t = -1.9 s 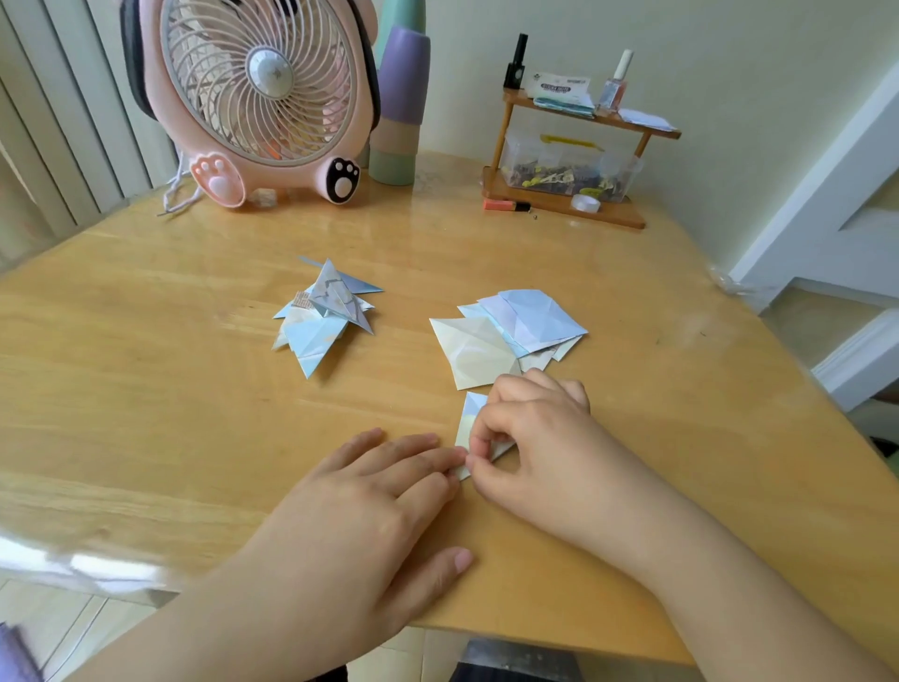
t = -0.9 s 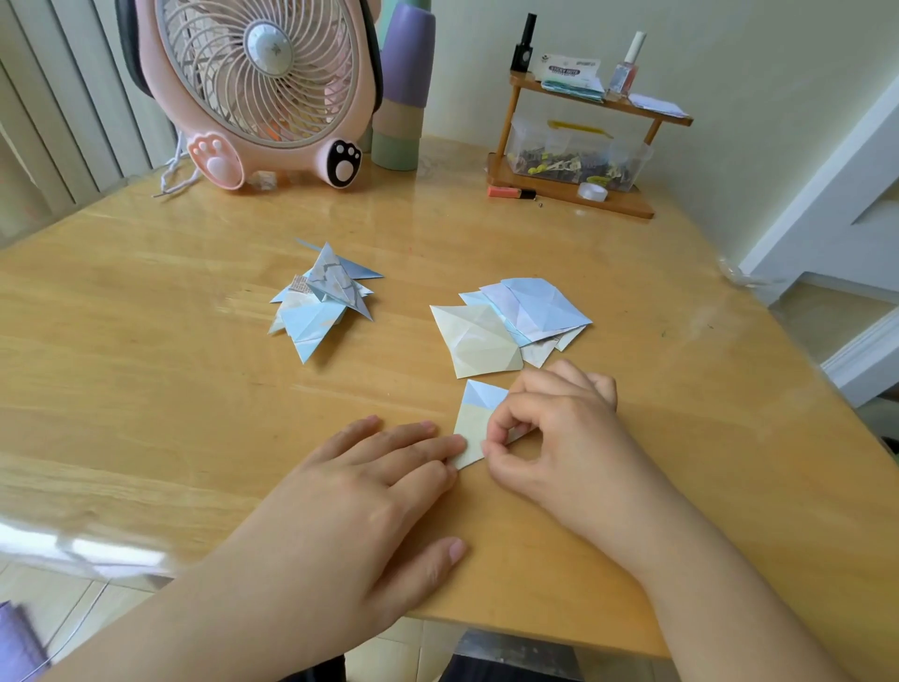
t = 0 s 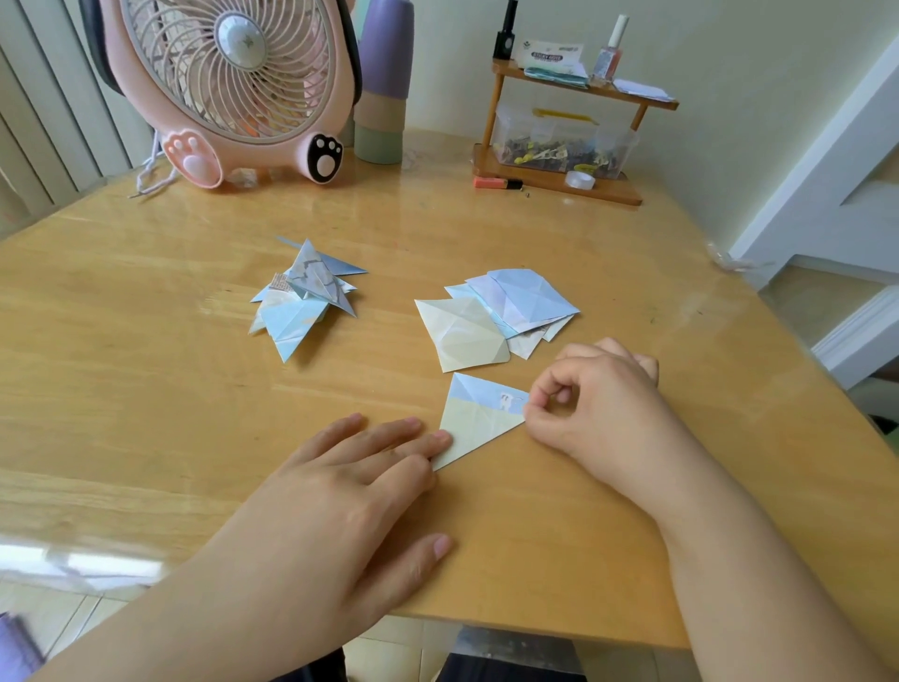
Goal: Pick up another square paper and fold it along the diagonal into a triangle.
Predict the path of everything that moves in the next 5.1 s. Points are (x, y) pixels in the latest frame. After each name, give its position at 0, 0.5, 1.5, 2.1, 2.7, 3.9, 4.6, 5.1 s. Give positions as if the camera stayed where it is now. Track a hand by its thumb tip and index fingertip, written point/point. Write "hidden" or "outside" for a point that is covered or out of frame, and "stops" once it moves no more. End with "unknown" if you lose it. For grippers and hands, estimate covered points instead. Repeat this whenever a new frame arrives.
pale yellow and blue folded origami paper: (476, 415) (471, 414) (476, 415) (480, 409) (480, 416) (474, 413) (455, 406) (463, 409)
left hand: (446, 535)/(425, 502) (447, 539)/(428, 502) (457, 503)/(428, 495) (438, 446)/(464, 413) (453, 431)/(444, 454) (460, 386)/(482, 362) (434, 387)/(465, 363) (439, 394)/(467, 364)
right hand: (524, 407)/(531, 421) (498, 425)/(504, 434) (504, 394)/(508, 389) (493, 397)/(496, 384) (473, 454)/(479, 435) (501, 411)/(528, 432) (460, 413)/(481, 434) (493, 416)/(510, 435)

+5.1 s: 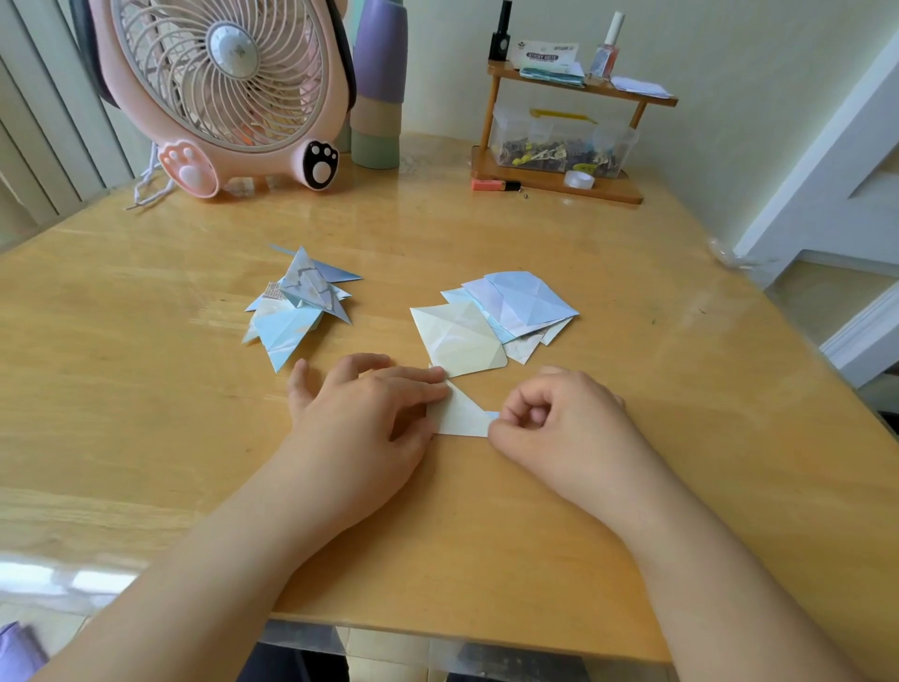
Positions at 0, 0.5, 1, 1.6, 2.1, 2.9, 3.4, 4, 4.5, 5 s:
pale yellow and blue folded origami paper: (458, 416) (463, 416) (456, 408) (452, 397) (452, 352) (443, 345) (440, 346) (439, 347) stops
left hand: (434, 401)/(462, 370) (434, 402)/(462, 370) (437, 411)/(439, 305) (454, 392)/(429, 329) (438, 398)/(435, 396) (455, 420)/(452, 394) (458, 430)/(448, 397) (451, 423)/(446, 404) (457, 441)/(460, 401) (454, 425)/(450, 398)
right hand: (489, 423)/(506, 442) (511, 433)/(525, 449) (467, 431)/(479, 416) (465, 430)/(422, 434) (470, 414)/(452, 394) (467, 393)/(472, 392) (449, 393)/(470, 397) (462, 399)/(473, 397) (454, 403)/(465, 401) (447, 406)/(465, 399)

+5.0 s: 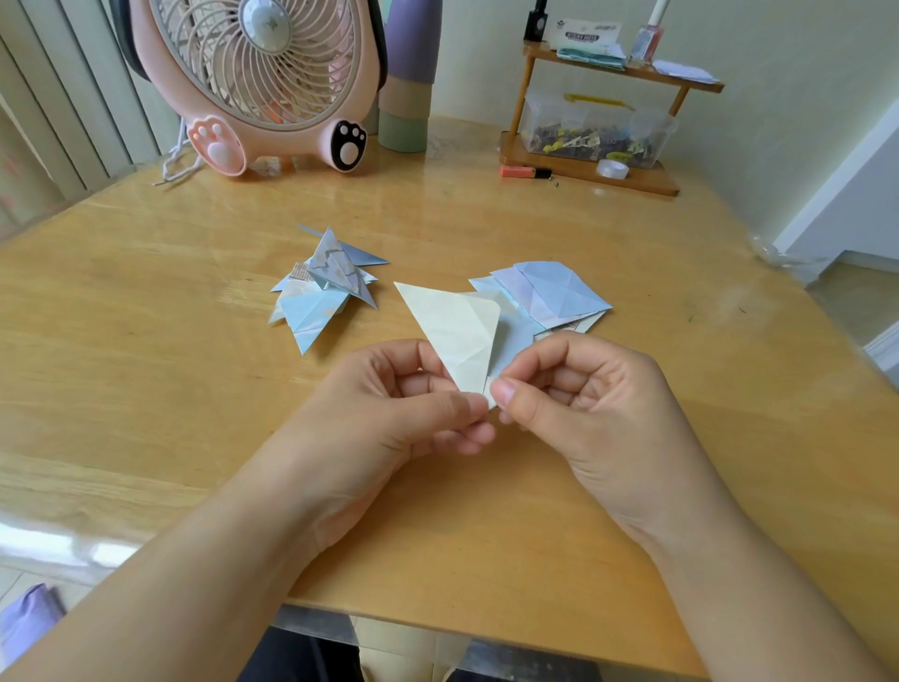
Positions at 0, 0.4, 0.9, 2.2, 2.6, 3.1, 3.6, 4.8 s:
pale yellow and blue folded origami paper: (471, 340) (468, 344) (469, 344) (466, 360) (486, 372) (487, 395) stops
left hand: (489, 417)/(484, 389) (487, 430)/(489, 390) (488, 430)/(492, 397) (493, 431)/(486, 380) (487, 461)/(488, 436) (496, 498)/(486, 460) (490, 494)/(489, 454) (480, 495)/(490, 454)
right hand: (481, 398)/(502, 391) (492, 397)/(503, 393) (486, 406)/(498, 386) (474, 405)/(503, 394) (494, 407)/(515, 403) (501, 421)/(518, 432) (502, 421)/(516, 432) (498, 431)/(513, 439)

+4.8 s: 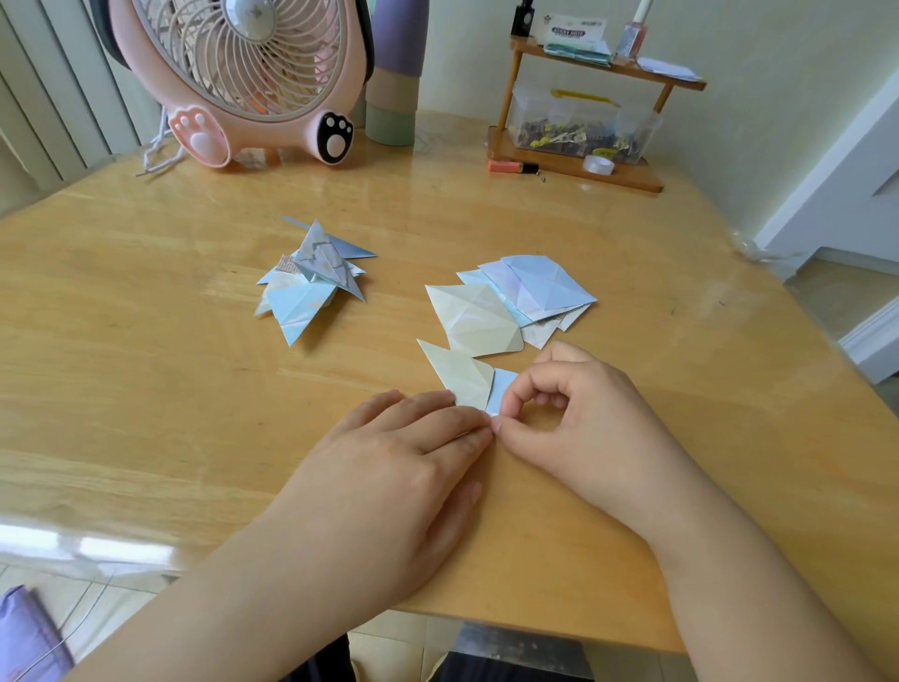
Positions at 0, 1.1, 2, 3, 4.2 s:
left hand: (468, 483)/(477, 444) (470, 490)/(472, 453) (468, 484)/(473, 454) (461, 484)/(468, 458) (507, 512)/(479, 453)
right hand: (485, 421)/(500, 429) (474, 431)/(482, 439) (497, 446)/(495, 446) (484, 431)/(495, 433) (482, 421)/(491, 434)

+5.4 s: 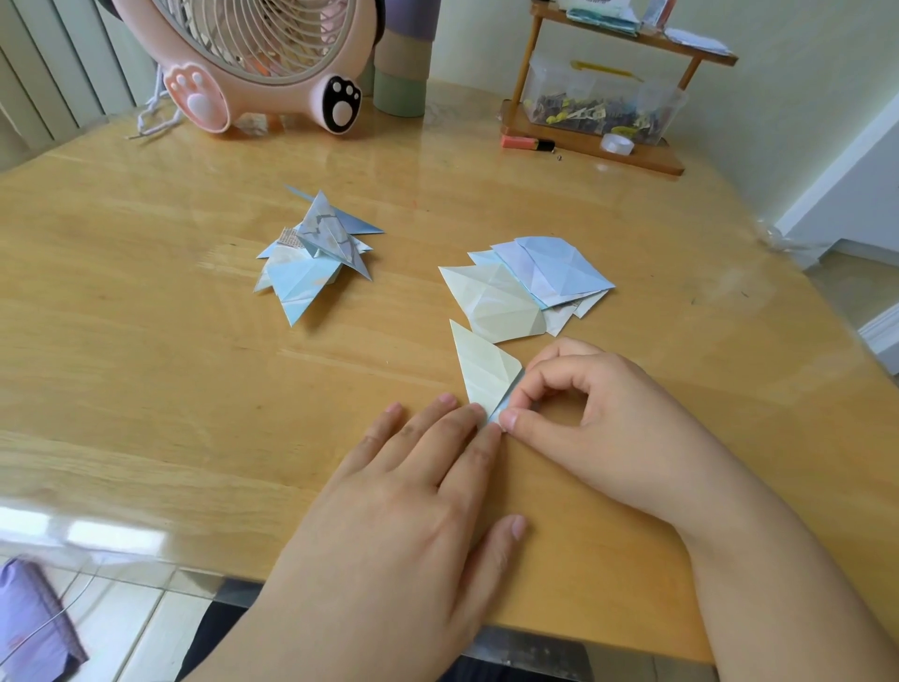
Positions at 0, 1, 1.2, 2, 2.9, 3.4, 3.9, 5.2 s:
left hand: (511, 516)/(486, 436) (511, 512)/(479, 437) (508, 509)/(475, 440) (502, 508)/(471, 474) (502, 503)/(478, 441) (489, 509)/(478, 442) (507, 511)/(477, 443) (499, 508)/(481, 440)

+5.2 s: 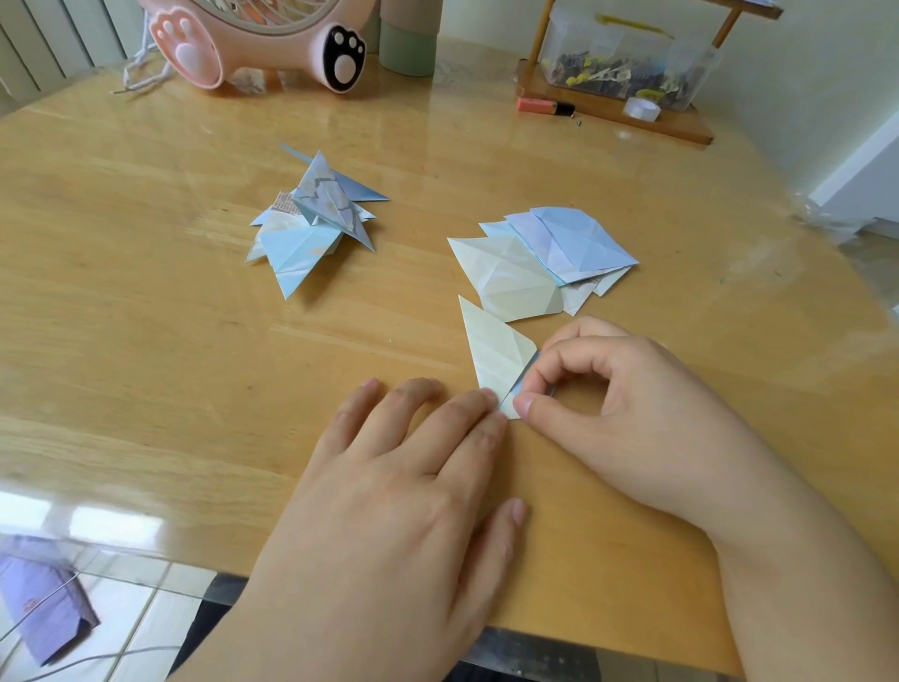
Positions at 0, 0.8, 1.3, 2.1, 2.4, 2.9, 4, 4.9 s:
left hand: (511, 502)/(491, 427) (506, 498)/(491, 427) (506, 501)/(495, 428) (489, 476)/(496, 438) (494, 484)/(489, 434) (488, 476)/(485, 440) (498, 377)/(480, 400) (490, 426)/(498, 428)
right hand: (503, 402)/(517, 415) (503, 402)/(515, 417) (496, 406)/(512, 410) (488, 415)/(517, 410) (496, 416)/(529, 383) (529, 408)/(541, 370) (496, 375)/(504, 388) (538, 349)/(549, 356)

